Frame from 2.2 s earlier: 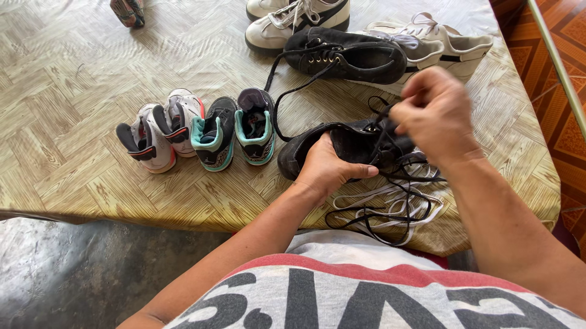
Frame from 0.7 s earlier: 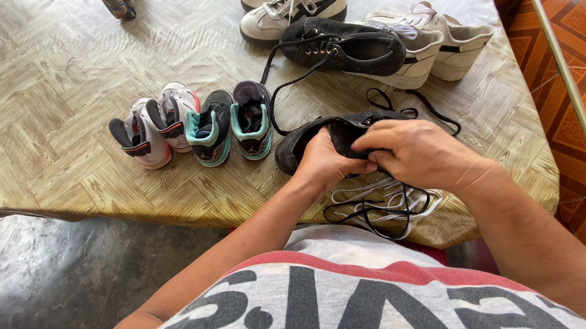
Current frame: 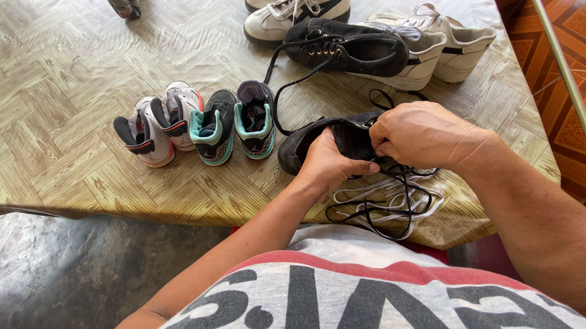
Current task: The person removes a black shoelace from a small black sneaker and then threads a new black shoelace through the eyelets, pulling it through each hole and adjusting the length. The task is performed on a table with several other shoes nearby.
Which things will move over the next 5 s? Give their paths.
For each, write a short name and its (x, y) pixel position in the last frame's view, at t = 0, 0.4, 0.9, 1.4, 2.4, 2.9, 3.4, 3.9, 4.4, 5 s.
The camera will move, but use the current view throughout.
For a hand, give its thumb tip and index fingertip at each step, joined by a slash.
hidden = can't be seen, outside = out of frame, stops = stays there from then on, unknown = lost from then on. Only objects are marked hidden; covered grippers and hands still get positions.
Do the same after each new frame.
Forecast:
black shoelace: (396, 154) (399, 142) (402, 150) (393, 147) (405, 151) (404, 147) (402, 153) (405, 151) (408, 154) (403, 157)
left hand: (377, 169)/(356, 132) (377, 167)/(358, 130) (374, 160)/(359, 132) (377, 172)/(352, 135) (363, 131)/(360, 134) (357, 118)/(358, 125) (343, 105)/(343, 116) (344, 105)/(345, 117) (347, 108)/(345, 116) (356, 109)/(351, 119)
right hand: (381, 152)/(381, 149) (420, 82)/(425, 87) (374, 143)/(371, 142) (384, 112)/(381, 113) (381, 147)/(384, 157) (382, 146)/(379, 145) (426, 187)/(403, 180) (374, 124)/(381, 121) (429, 198)/(428, 197) (366, 131)/(376, 129)

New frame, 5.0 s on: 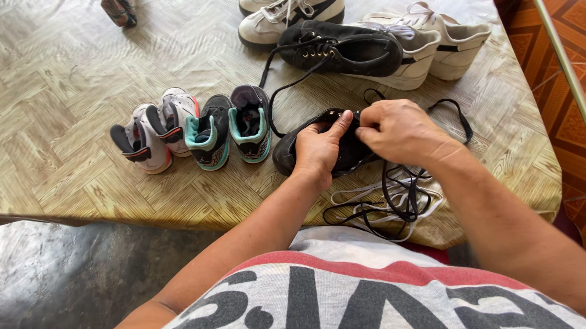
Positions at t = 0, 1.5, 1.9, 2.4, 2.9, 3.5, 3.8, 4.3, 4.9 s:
left hand: (349, 112)/(345, 121) (364, 123)/(361, 129) (365, 140)/(357, 136) (358, 124)/(354, 129) (347, 115)/(353, 118) (346, 122)/(353, 128) (352, 122)/(355, 119) (351, 141)/(353, 117) (354, 142)/(352, 115)
right hand: (360, 133)/(369, 131) (364, 145)/(366, 137) (367, 114)/(371, 110) (365, 112)/(365, 109) (359, 125)/(353, 115) (368, 137)/(370, 138) (362, 145)/(362, 141) (398, 132)/(404, 132) (376, 129)/(374, 131)

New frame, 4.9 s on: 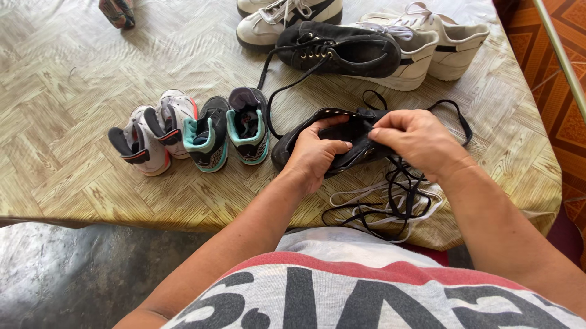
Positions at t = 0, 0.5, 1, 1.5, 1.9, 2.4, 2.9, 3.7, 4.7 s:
black shoelace: (399, 157) (415, 143) (398, 156) (398, 154) (403, 154) (403, 153) (403, 150) (403, 151) (417, 155)
left hand: (351, 145)/(349, 117) (345, 143)/(340, 113) (348, 144)/(342, 114) (347, 143)/(340, 114) (347, 141)/(340, 112) (345, 141)/(341, 114) (349, 143)/(347, 112) (348, 138)/(352, 119) (357, 151)/(351, 105)
right hand: (373, 132)/(371, 134) (539, 99)/(536, 105) (387, 119)/(395, 122) (387, 128)/(395, 114) (385, 115)/(394, 117) (420, 131)/(427, 137) (357, 126)/(367, 129) (366, 123)/(379, 124) (413, 124)/(419, 119)

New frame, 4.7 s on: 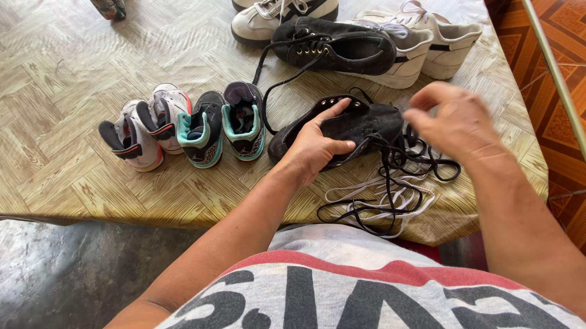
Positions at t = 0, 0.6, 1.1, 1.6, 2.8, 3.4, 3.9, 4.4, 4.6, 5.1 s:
black shoelace: (412, 152) (414, 132) (400, 139) (414, 127) (394, 143) (403, 142) (422, 127) (406, 137) (408, 132) (415, 138)
left hand: (354, 147)/(348, 101) (358, 152)/(349, 100) (360, 151)/(351, 99) (358, 151)/(351, 100) (358, 149)/(350, 99) (358, 149)/(350, 100) (358, 148)/(350, 97) (364, 155)/(351, 99) (362, 155)/(348, 99) (368, 155)/(349, 103)
right hand: (409, 120)/(415, 115) (460, 70)/(462, 71) (381, 142)/(377, 130) (444, 112)/(449, 99) (382, 140)/(375, 129) (402, 128)/(400, 108) (456, 90)/(467, 91) (369, 122)/(371, 117) (366, 118)/(368, 115) (416, 122)/(426, 110)

